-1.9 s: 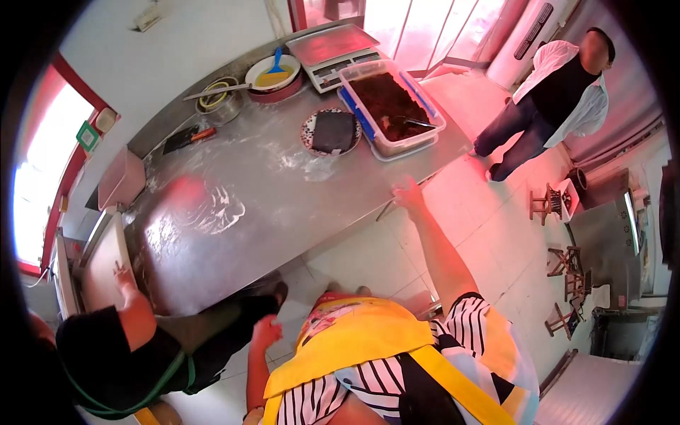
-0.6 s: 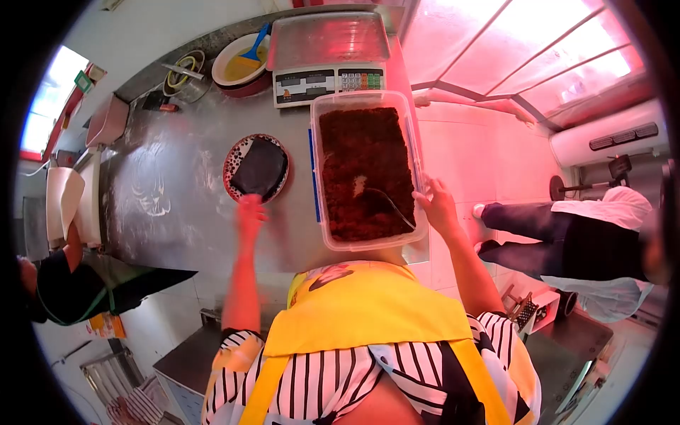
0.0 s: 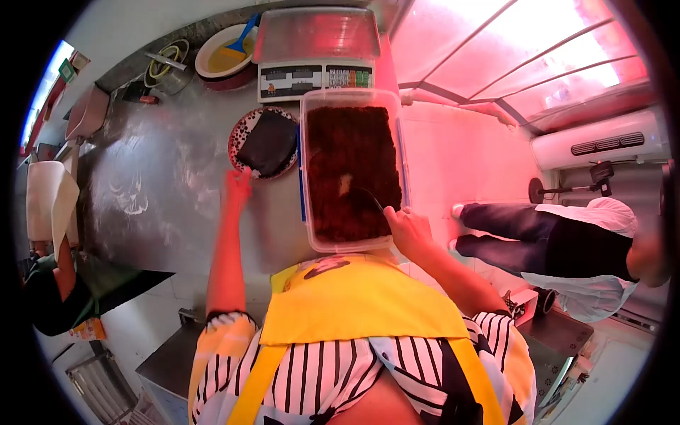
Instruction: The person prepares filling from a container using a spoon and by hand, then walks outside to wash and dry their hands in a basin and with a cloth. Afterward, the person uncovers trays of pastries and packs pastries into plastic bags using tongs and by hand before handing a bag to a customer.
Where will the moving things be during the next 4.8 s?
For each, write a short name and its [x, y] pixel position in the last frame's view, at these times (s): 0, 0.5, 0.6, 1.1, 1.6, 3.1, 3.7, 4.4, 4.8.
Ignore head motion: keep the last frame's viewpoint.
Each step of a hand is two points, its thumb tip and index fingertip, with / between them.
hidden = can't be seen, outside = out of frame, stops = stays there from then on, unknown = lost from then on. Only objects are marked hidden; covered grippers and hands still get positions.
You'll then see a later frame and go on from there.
metal spoon: [378, 205] [365, 158] [379, 132] [379, 119] [349, 124] [395, 183] [396, 200] [363, 166] [380, 201]
left hand: [248, 170]/[244, 174] [307, 194]/[297, 172] [307, 193]/[296, 172] [305, 193]/[296, 169] [305, 193]/[296, 169] [308, 197]/[300, 175] [310, 198]/[300, 174] [311, 198]/[300, 174] [314, 191]/[301, 174]
right hand: [396, 223]/[395, 220] [364, 159]/[362, 153] [374, 134]/[374, 130] [369, 128]/[372, 126] [352, 133]/[339, 119] [389, 190]/[392, 188] [388, 202]/[391, 204] [352, 155]/[351, 161] [371, 189]/[371, 197]

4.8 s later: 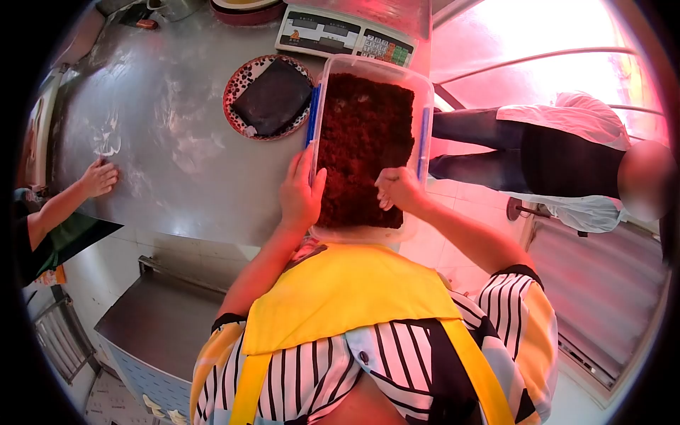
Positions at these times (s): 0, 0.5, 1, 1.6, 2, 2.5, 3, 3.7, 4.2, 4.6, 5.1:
metal spoon: [379, 188] [360, 189] [393, 150] [378, 142] [391, 184] [369, 159] [394, 160] [384, 174] [362, 187] [361, 193] [388, 193]
left hand: [323, 170]/[311, 146] [324, 170]/[313, 146] [322, 171]/[312, 147] [323, 171]/[312, 148] [323, 170]/[313, 147] [322, 172]/[312, 148] [324, 172]/[313, 149] [309, 173]/[295, 153] [301, 197]/[298, 182] [307, 206]/[306, 198] [347, 210]/[353, 200]
right hand: [381, 180]/[380, 188] [365, 179]/[359, 181] [395, 154]/[393, 158] [384, 137]/[378, 141] [394, 192]/[398, 193] [374, 155]/[368, 156] [399, 176]/[399, 171] [388, 179]/[385, 174] [364, 189]/[360, 187] [370, 188]/[362, 189] [407, 190]/[396, 188]

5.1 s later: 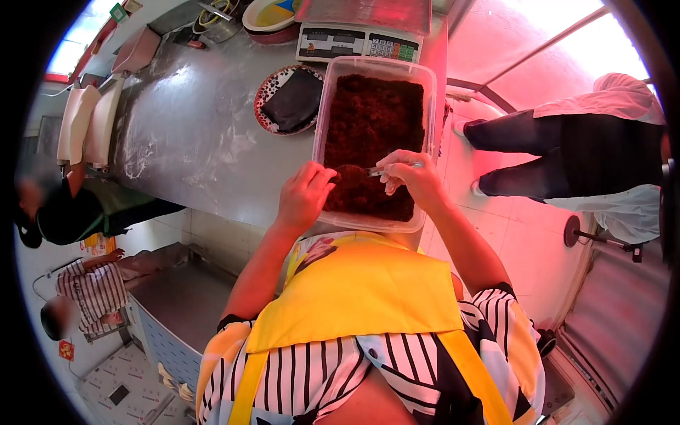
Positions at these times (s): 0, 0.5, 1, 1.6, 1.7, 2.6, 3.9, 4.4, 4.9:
metal spoon: [372, 171] [382, 164] [390, 120] [416, 120] [421, 132] [404, 142] [398, 164] [401, 164] [410, 153]
left hand: [332, 186]/[334, 174] [328, 167]/[331, 163] outside [340, 164]/[330, 174] [348, 177]/[337, 182] [388, 192]/[398, 148] [377, 196]/[390, 162] [362, 185]/[389, 156] [364, 163]/[363, 138]
right hand: [391, 167]/[381, 167] [397, 164]/[389, 163] [393, 146]/[394, 133] [426, 143]/[424, 132] [428, 153]/[426, 140] [426, 153]/[420, 147] [409, 175]/[404, 184] [412, 177]/[408, 187] [418, 170]/[413, 177]

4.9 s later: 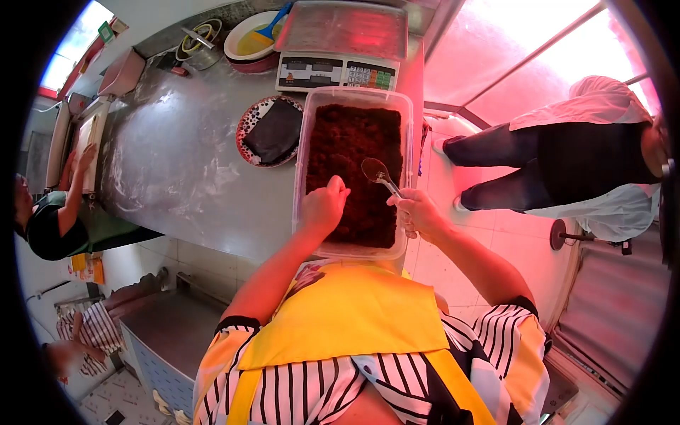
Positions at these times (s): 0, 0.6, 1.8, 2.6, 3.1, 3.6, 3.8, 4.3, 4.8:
metal spoon: [388, 183] [374, 193] [373, 195] [379, 190] [370, 197] [376, 196] [373, 199] stops
left hand: [344, 194]/[343, 170] [362, 187]/[368, 175] [367, 187]/[364, 185] [353, 182]/[351, 172] [360, 172]/[355, 175] [350, 166]/[360, 174] [364, 177]/[366, 179] [356, 164]/[361, 178] [352, 158]/[357, 176]
right hand: [397, 199]/[392, 206] [385, 208]/[381, 218] [382, 212]/[378, 218] [388, 208]/[383, 216] [379, 215]/[373, 225] [383, 213]/[393, 223] [377, 216]/[386, 221] [379, 218]/[387, 221] [380, 223]/[388, 227]

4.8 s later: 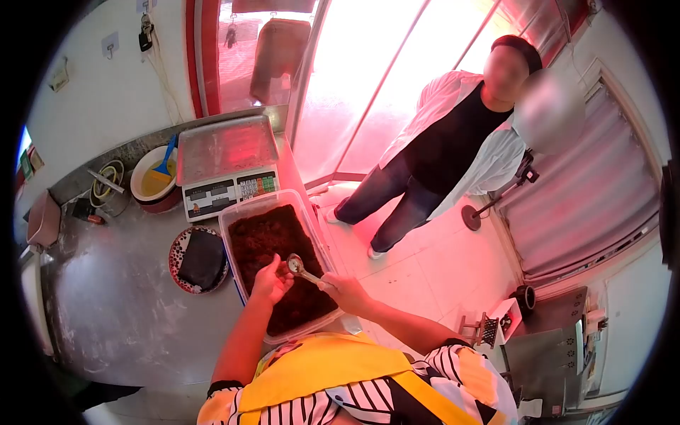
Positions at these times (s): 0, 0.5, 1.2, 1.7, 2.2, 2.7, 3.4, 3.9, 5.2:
metal spoon: [307, 274] [284, 274] [303, 266] [310, 253] [306, 257] [300, 262] [301, 265] [310, 254] [266, 295]
left hand: [273, 254]/[283, 265] [249, 258]/[279, 260] [291, 295]/[296, 266] [288, 289]/[276, 258] [256, 258]/[286, 261] [289, 273]/[293, 279] [286, 296]/[293, 266] [281, 272]/[286, 269] [237, 259]/[241, 247]
right hand: [319, 286]/[326, 287] [299, 280]/[305, 280] [313, 275]/[317, 279] [323, 263]/[325, 270] [318, 267]/[321, 273] [315, 272]/[321, 273] [319, 266]/[324, 272] [324, 261]/[329, 268] [281, 294]/[285, 296]

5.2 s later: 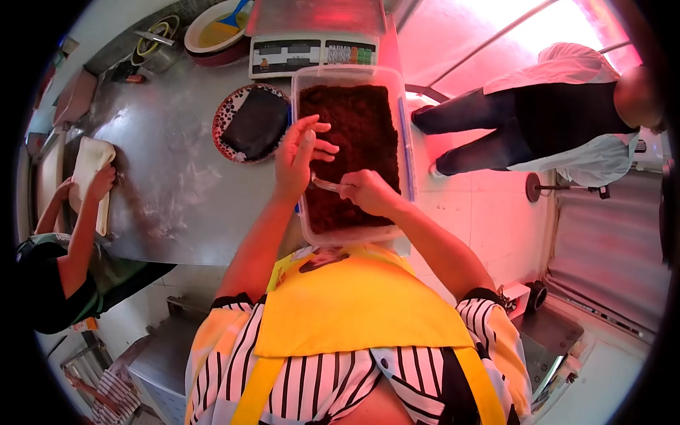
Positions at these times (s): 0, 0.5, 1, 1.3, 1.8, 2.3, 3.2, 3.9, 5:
metal spoon: [328, 185] [374, 179] [371, 189] [372, 181] [357, 182] [358, 204] [350, 162] [339, 113] [375, 141]
right hand: [348, 189]/[351, 193] [389, 182]/[391, 189] [387, 195]/[390, 198] [388, 189]/[392, 192] [374, 188]/[375, 192] [374, 208]/[379, 210] [370, 163]/[373, 164] [352, 122]/[353, 131] [391, 149]/[393, 153]

